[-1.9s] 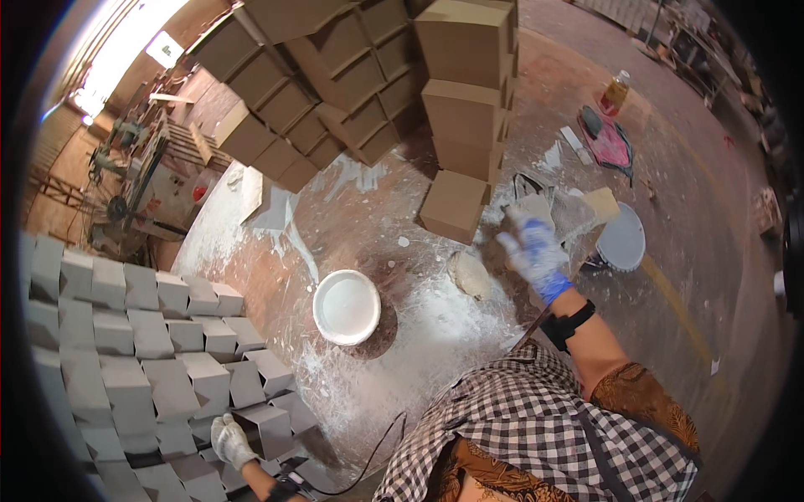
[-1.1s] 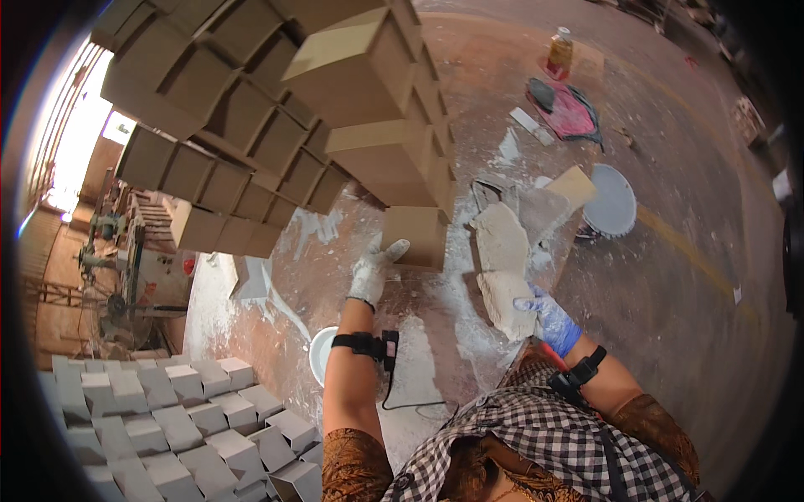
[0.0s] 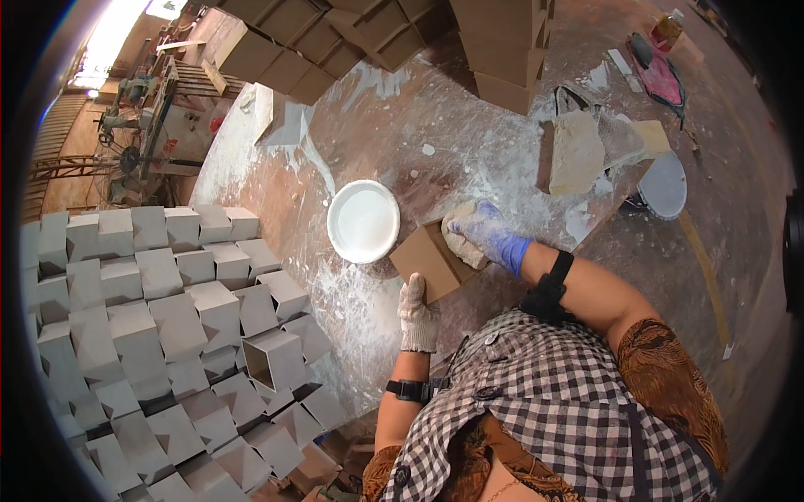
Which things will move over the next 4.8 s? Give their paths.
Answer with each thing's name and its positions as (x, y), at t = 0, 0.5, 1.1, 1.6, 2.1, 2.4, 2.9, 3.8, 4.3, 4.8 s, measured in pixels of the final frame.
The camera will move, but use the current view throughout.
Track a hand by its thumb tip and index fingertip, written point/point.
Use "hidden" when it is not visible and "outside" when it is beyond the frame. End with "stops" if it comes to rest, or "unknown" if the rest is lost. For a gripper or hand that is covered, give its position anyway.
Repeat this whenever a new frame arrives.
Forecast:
small brown open wooden box: (432, 261) (428, 264) (431, 262) (426, 275) (426, 267) (424, 269) (439, 281) (456, 283) (455, 276) (449, 281)
paint-soaked beige rag: (462, 235) (449, 241) (459, 235) (421, 256) (430, 289) (426, 285) (432, 316) (436, 269) (430, 333) (460, 308)
left hand: (411, 277)/(417, 271) (408, 279)/(413, 271) (408, 279)/(413, 271) (397, 285)/(406, 277) (403, 294)/(415, 280) (411, 313)/(423, 294) (401, 284)/(413, 276) (400, 280)/(429, 272) (398, 270)/(424, 281) (412, 304)/(415, 287)
right hand: (454, 225)/(456, 223) (445, 241)/(449, 220) (452, 229)/(461, 214) (432, 268)/(416, 253) (455, 292)/(431, 290) (453, 288)/(427, 283) (466, 313)/(446, 313) (457, 262)/(447, 243) (460, 315)/(453, 318) (491, 297)/(476, 301)

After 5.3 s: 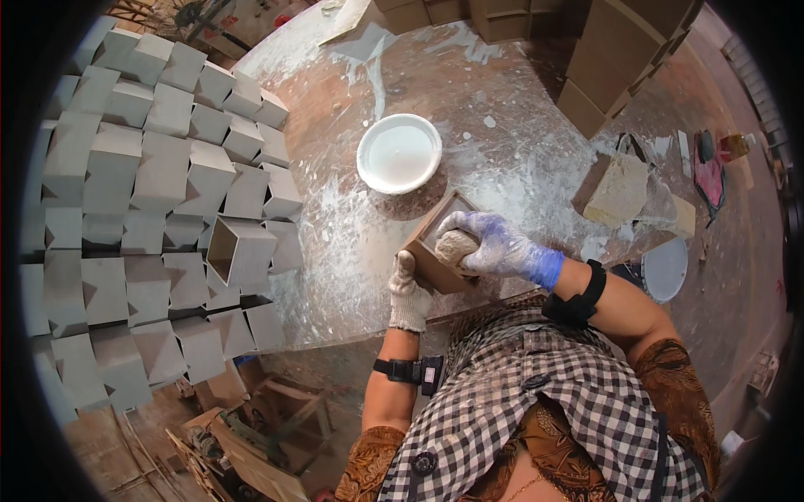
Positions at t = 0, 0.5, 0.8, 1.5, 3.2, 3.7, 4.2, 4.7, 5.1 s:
small brown open wooden box: (445, 243) (452, 249) (453, 247) (449, 249) (458, 250) (461, 246) (464, 246) (466, 246) (463, 252)
paint-soaked beige rag: (456, 247) (473, 240) (483, 235) (455, 214) (498, 248) (494, 260) (495, 218) (507, 220) (468, 222)
left hand: (395, 255)/(420, 241) (404, 229)/(424, 228) (403, 227)/(424, 227) (406, 225)/(426, 226) (416, 223)/(431, 227) (416, 219)/(432, 223) (421, 217)/(436, 225) stops
right hand: (462, 260)/(446, 237) (499, 273)/(487, 271) (481, 242)/(477, 235) (452, 226)/(458, 227) (506, 251)/(490, 235) (504, 271)/(490, 246) (491, 214)/(494, 200) (501, 206)/(506, 195) (462, 207)/(459, 195)

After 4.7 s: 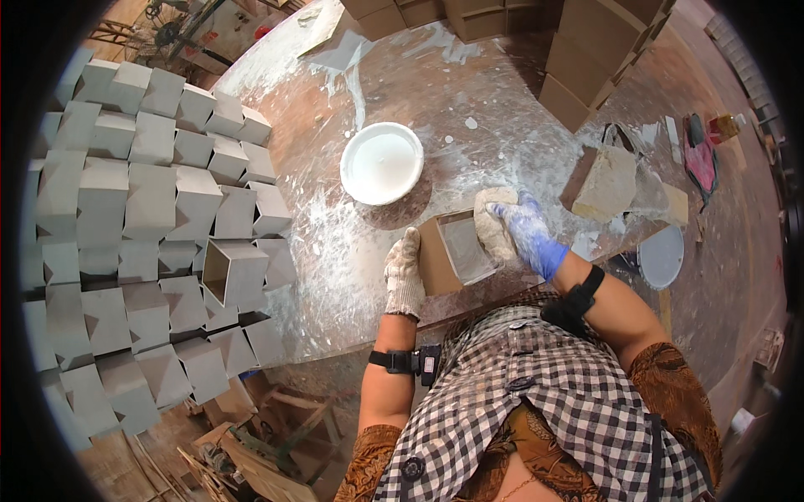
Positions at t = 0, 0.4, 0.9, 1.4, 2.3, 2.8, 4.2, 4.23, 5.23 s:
paint-soaked beige rag: (495, 222) (454, 228) (478, 268) (450, 211) (507, 228) (496, 206) (509, 264) (508, 264) (517, 224)
right hand: (487, 209)/(492, 197) (447, 214)/(444, 201) (481, 273)/(466, 248) (453, 224)/(455, 202) (506, 217)/(510, 203) (497, 208)/(495, 187) (511, 281)/(506, 256) (508, 284)/(503, 258) (522, 237)/(520, 215)

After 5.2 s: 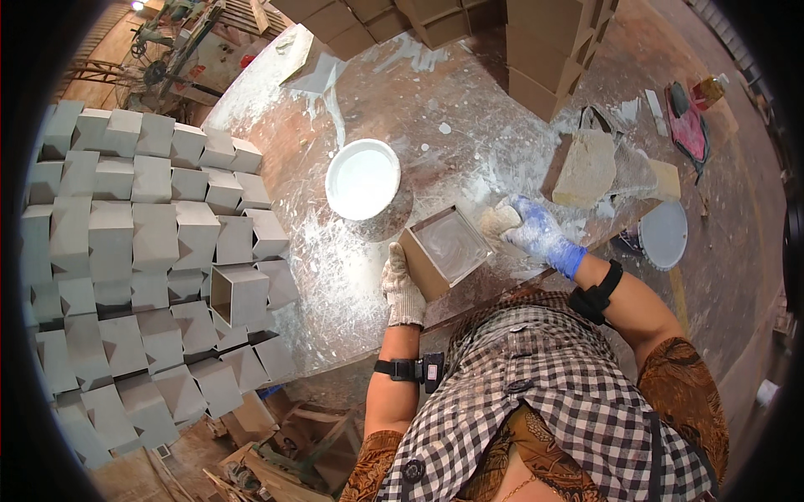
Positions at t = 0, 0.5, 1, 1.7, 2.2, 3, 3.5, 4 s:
small brown open wooden box: (445, 252) (440, 255) (441, 250) (447, 249) (447, 249) (447, 249) (415, 265) (389, 279)
paint-soaked beige rag: (499, 222) (452, 235) (449, 264) (505, 269) (507, 266) (522, 249) (517, 242) (498, 245)
left hand: (390, 244)/(412, 244) (393, 243)/(413, 245) (393, 241)/(415, 247) (394, 238)/(414, 244) (397, 238)/(414, 241) (395, 238)/(416, 240) (378, 262)/(386, 268) (338, 289)/(355, 276)
right hand: (504, 234)/(501, 212) (437, 224)/(436, 216) (457, 278)/(440, 264) (522, 272)/(501, 258) (521, 274)/(505, 254) (526, 259)/(523, 238) (523, 253)/(515, 232) (507, 255)/(498, 233)

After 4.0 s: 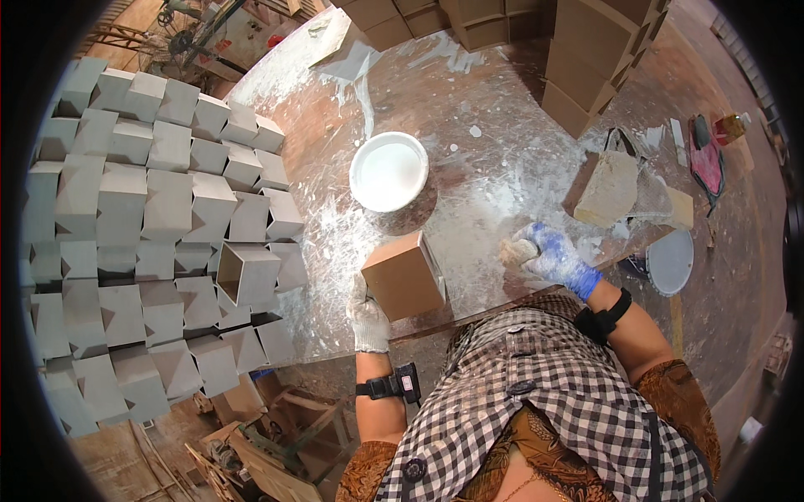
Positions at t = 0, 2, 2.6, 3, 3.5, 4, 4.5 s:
small brown open wooden box: (404, 275) (425, 246) (429, 243) (426, 241) (425, 239) (457, 242) (457, 243)
paint-soaked beige rag: (516, 252) (386, 171) (403, 166) (410, 165) (454, 174) (464, 254) (481, 248)
left hand: (353, 279)/(370, 268) (424, 243)/(434, 228) (434, 245)/(430, 226) (434, 244)/(428, 224) (432, 248)/(425, 228) (458, 247)/(468, 234) (436, 237)/(452, 222)
right hand: (524, 263)/(517, 241) (397, 176)/(387, 157) (404, 163)/(401, 150) (411, 163)/(407, 149) (462, 183)/(452, 164) (479, 259)/(456, 241) (485, 235)/(471, 234)

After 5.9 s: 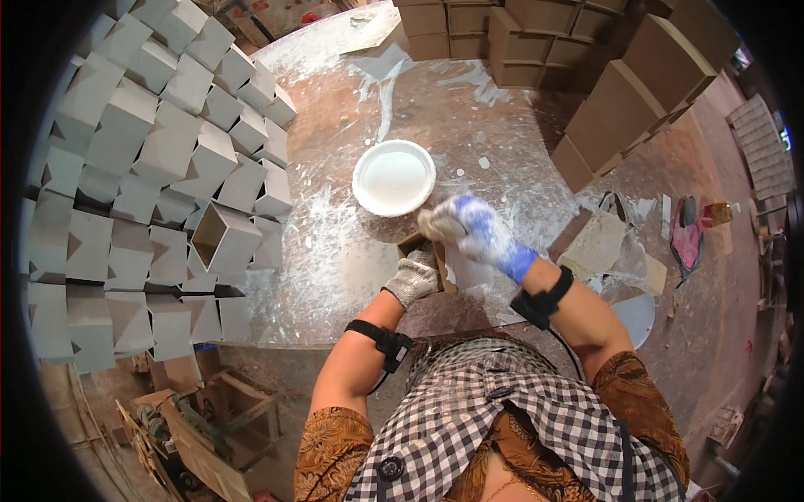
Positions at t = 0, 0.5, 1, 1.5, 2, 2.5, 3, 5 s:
paint-soaked beige rag: (440, 225) (438, 216) (464, 213) (490, 291) (481, 309) (454, 297) (469, 228) (481, 228)
left hand: (446, 267)/(449, 251) (444, 260)/(451, 249) (445, 274)/(442, 258) (443, 275)/(442, 254) (443, 268)/(442, 257) (448, 274)/(448, 257) (442, 271)/(441, 256) (468, 266)/(465, 255)
right hand: (453, 247)/(436, 225) (449, 230)/(440, 213) (472, 226)/(466, 212) (498, 283)/(486, 274) (480, 293)/(491, 294) (467, 297)/(463, 301) (477, 244)/(471, 224) (489, 249)/(484, 232)

